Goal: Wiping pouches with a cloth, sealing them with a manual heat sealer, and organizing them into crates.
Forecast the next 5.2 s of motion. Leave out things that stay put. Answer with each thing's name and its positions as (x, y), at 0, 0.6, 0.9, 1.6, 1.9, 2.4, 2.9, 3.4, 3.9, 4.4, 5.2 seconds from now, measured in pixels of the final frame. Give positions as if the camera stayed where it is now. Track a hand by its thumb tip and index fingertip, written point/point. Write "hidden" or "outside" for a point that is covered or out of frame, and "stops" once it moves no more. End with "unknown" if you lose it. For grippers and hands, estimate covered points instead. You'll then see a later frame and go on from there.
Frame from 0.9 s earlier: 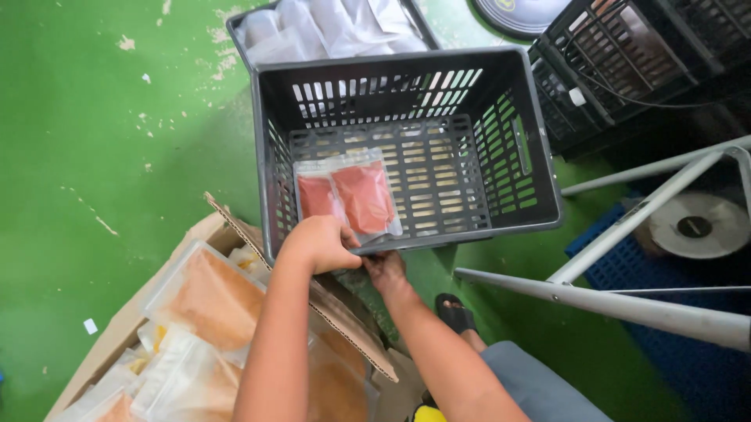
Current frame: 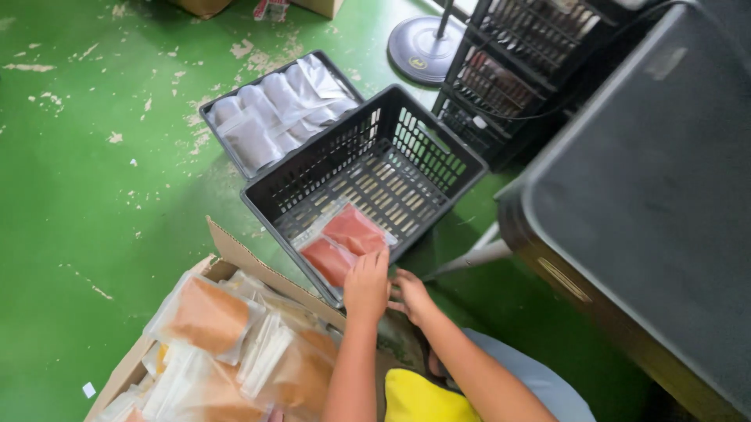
black slotted plastic crate: (364, 193) (359, 209) stops
left hand: (385, 280)/(383, 246) (484, 362)/(474, 315) outside/(656, 379) outside outside outside outside outside outside outside outside
right hand: (389, 279)/(392, 270) (473, 346)/(462, 316) outside/(633, 400) outside outside outside outside outside outside outside outside

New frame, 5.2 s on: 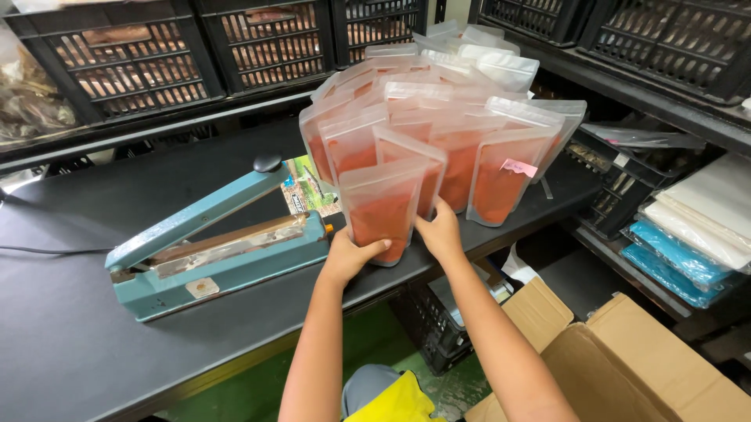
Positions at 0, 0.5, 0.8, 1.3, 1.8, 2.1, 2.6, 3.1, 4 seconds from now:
clear pouch of red powder: (381, 211) (366, 220) (335, 228) (200, 285) outside outside outside outside outside
clear pouch of red powder: (422, 170) (423, 190) (407, 195) (277, 230) (21, 355) outside outside outside outside
left hand: (392, 244)/(381, 231) (384, 248)/(369, 231) (359, 255)/(340, 238) (221, 314)/(213, 300) outside outside outside outside outside
right hand: (403, 213)/(420, 195) (412, 223)/(423, 207) (400, 229)/(406, 214) (286, 271)/(292, 248) (51, 400)/(72, 366) outside outside outside outside

